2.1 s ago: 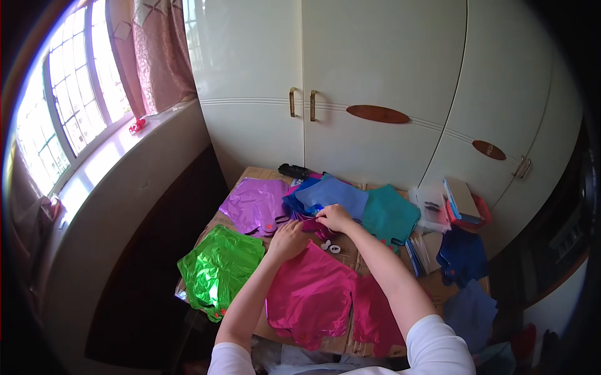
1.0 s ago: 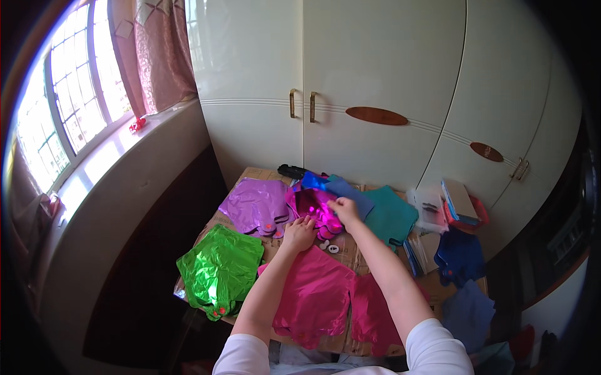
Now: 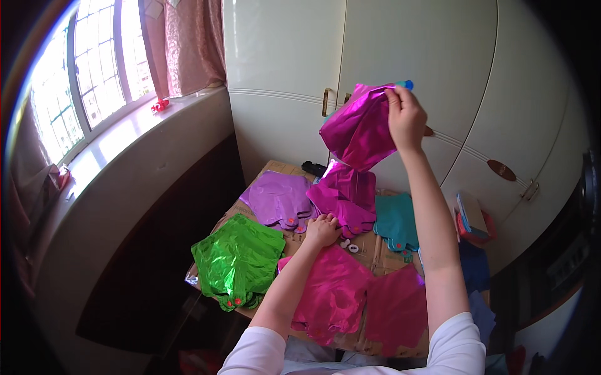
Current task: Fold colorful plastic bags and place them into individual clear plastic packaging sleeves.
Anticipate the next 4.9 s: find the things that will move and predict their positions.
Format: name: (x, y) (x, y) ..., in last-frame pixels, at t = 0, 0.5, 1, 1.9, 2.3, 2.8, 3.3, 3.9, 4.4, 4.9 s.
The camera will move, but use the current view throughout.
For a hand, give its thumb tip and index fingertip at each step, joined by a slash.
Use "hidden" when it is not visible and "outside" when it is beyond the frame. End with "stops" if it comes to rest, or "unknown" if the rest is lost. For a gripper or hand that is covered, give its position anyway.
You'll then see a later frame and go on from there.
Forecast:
stack of foil bags with slate-blue top: (364, 124) (291, 186) (281, 191) (286, 180) (298, 112) (261, 253) (265, 250) (270, 249) (269, 251) (248, 253)
lilac foil bag: (279, 198) (279, 198) (280, 197) (281, 195) (276, 119) hidden hidden hidden hidden hidden
green foil bag: (238, 259) (238, 259) (238, 259) (238, 259) (238, 259) (238, 259) (238, 259) (238, 259) (238, 259) (209, 283)
left hand: (342, 231)/(335, 222) (338, 265)/(339, 248) (269, 243)/(265, 234) (279, 228)/(270, 216) (267, 222)/(258, 212) (220, 272)/(216, 262) (229, 260)/(225, 265) (236, 260)/(221, 254) (231, 264)/(210, 238) (202, 277)/(196, 266)
right hand: (389, 89)/(393, 88) (280, 205)/(274, 202) (272, 221)/(276, 219) (299, 179)/(303, 178) (305, 138)/(301, 127) (230, 288)/(226, 286) (235, 286)/(233, 285) (240, 278)/(237, 274) (243, 284)/(240, 282) (224, 290)/(228, 290)

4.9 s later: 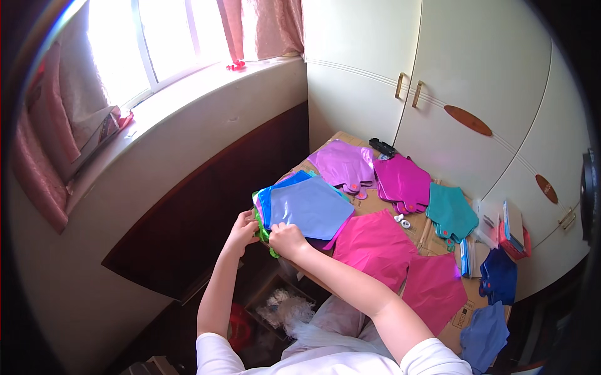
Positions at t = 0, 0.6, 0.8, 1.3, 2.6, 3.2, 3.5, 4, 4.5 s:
stack of foil bags with slate-blue top: (308, 207) (310, 202) (320, 197) (451, 162) (424, 288) (422, 291) (418, 298) (415, 306) (411, 304)
green foil bag: (262, 230) (283, 230) (290, 212) (442, 156) hidden hidden hidden hidden hidden
left hand: (257, 222)/(254, 212) (273, 230)/(274, 229) (286, 233)/(284, 220) (283, 233)/(283, 211) (396, 273)/(399, 276) (389, 307)/(389, 298) (380, 345)/(382, 342) (394, 336)/(405, 351) (395, 344)/(397, 350)
right hand: (276, 239)/(280, 239) (286, 227)/(290, 221) (302, 209)/(304, 204) (469, 180)/(476, 184) (436, 301)/(460, 290) (449, 291)/(465, 282) (439, 299)/(458, 286) (432, 315)/(452, 302) (431, 314)/(448, 296)

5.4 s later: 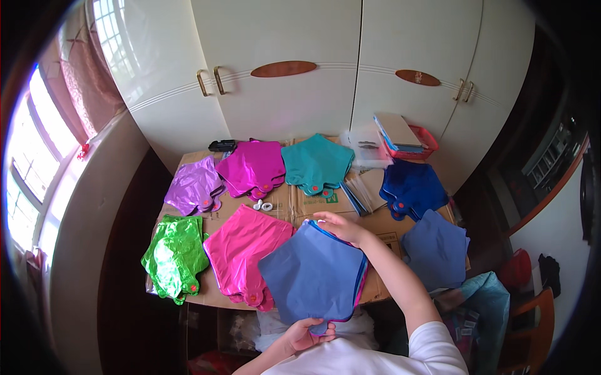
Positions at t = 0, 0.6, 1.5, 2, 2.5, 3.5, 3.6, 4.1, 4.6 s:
stack of foil bags with slate-blue top: (313, 274) (310, 275) (324, 279) (337, 278) (339, 272) (341, 266) (341, 267) (337, 261) (339, 251)
left hand: (320, 320)/(329, 320) (319, 316)/(332, 322) (329, 318)/(337, 322) (338, 316)/(347, 322) (344, 311)/(349, 314) (345, 310)/(348, 313) (345, 311)/(348, 314) (346, 300)/(348, 303) (345, 290)/(347, 293)
right hand: (317, 223)/(312, 215) (298, 221)/(295, 223) (318, 225)/(327, 228) (333, 226)/(344, 228) (335, 218)/(344, 219) (333, 277)/(335, 257) (335, 267)/(339, 247) (350, 244)/(354, 226) (332, 261)/(331, 244)

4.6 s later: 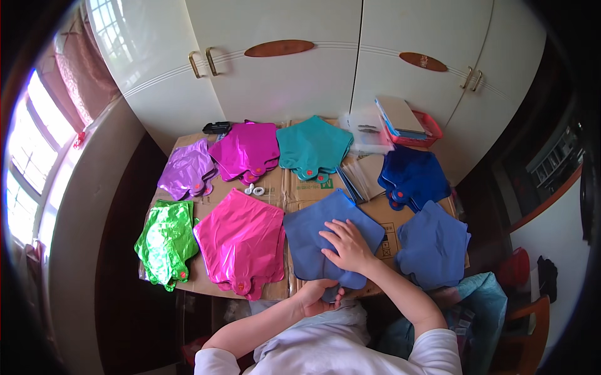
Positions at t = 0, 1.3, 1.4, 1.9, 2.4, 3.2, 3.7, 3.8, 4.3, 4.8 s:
stack of foil bags with slate-blue top: (332, 240) (321, 255) (316, 260) (324, 270) (323, 268) (325, 260) stops
left hand: (337, 281)/(339, 285) (327, 300)/(331, 302) (324, 310)/(327, 313) (324, 314)/(328, 319) (323, 310)/(328, 313) (323, 302)/(330, 306) (325, 304)/(328, 308) (325, 304)/(329, 308) (298, 284)/(302, 281) (295, 273)/(285, 271)
right hand: (324, 250)/(324, 233) (343, 232)/(349, 212) (340, 226)/(345, 211) (318, 210)/(325, 216) (317, 210)/(325, 211) (325, 211)/(333, 207) (311, 258)/(312, 243) (312, 265)/(310, 250) (311, 268)/(306, 249) (316, 257)/(310, 248)

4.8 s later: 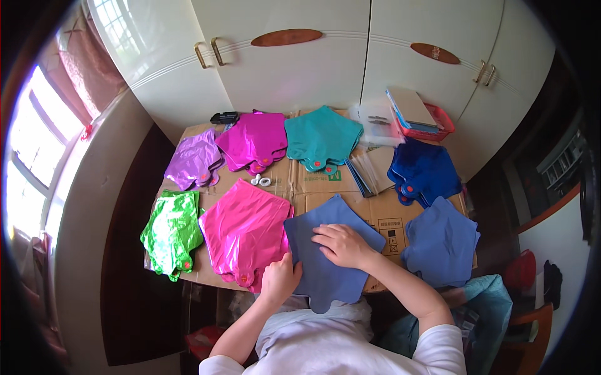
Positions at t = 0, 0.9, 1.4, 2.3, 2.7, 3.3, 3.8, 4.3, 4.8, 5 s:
stack of foil bags with slate-blue top: (332, 251) (332, 251) (341, 252) (341, 254) (340, 253) (341, 253) (340, 252) (343, 251) (345, 249) (343, 240)
left hand: (299, 266)/(289, 265) (299, 263)/(291, 262) (314, 270)/(310, 265) (315, 276)/(319, 237) (313, 281)/(319, 236) (311, 250)/(317, 220) (315, 294)/(320, 242) (321, 296)/(328, 247) (325, 296)/(329, 245) (333, 286)/(332, 237)
right hand: (321, 251)/(315, 241) (320, 253)/(312, 236) (323, 252)/(317, 235) (333, 232)/(336, 232) (332, 232)/(335, 227) (321, 270)/(325, 244) (322, 283)/(328, 245) (356, 230)/(368, 217) (369, 234)/(373, 225) (365, 217)/(372, 207)

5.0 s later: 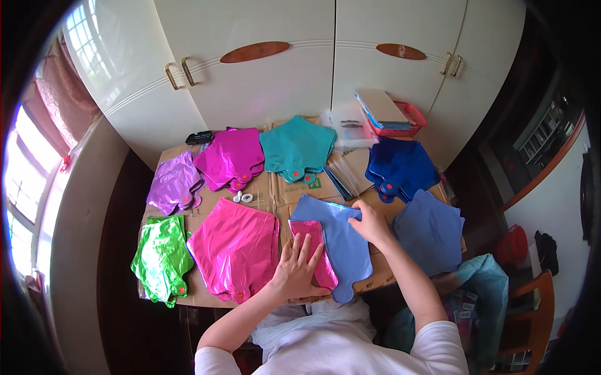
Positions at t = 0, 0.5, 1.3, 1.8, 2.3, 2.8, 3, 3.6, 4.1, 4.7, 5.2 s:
stack of foil bags with slate-blue top: (332, 245) (324, 247) (321, 245) (321, 245) (320, 246) (319, 247) (319, 246) (323, 247) (325, 249) stops
left hand: (329, 291)/(320, 243) (331, 289)/(325, 247) (306, 233)/(301, 231) (301, 236)/(296, 232) (302, 237)/(297, 233) (325, 252)/(329, 237) (332, 255)/(338, 235) (328, 240)/(322, 208) stops
right hand: (349, 219)/(355, 209) (339, 258)/(349, 240) (325, 268)/(323, 250) (327, 269)/(322, 253) (328, 269)/(320, 254) (327, 270)/(321, 257) (328, 271)/(321, 259) (329, 275)/(322, 263) (338, 238)/(334, 229) (352, 266)/(348, 256) (350, 275)/(350, 271)

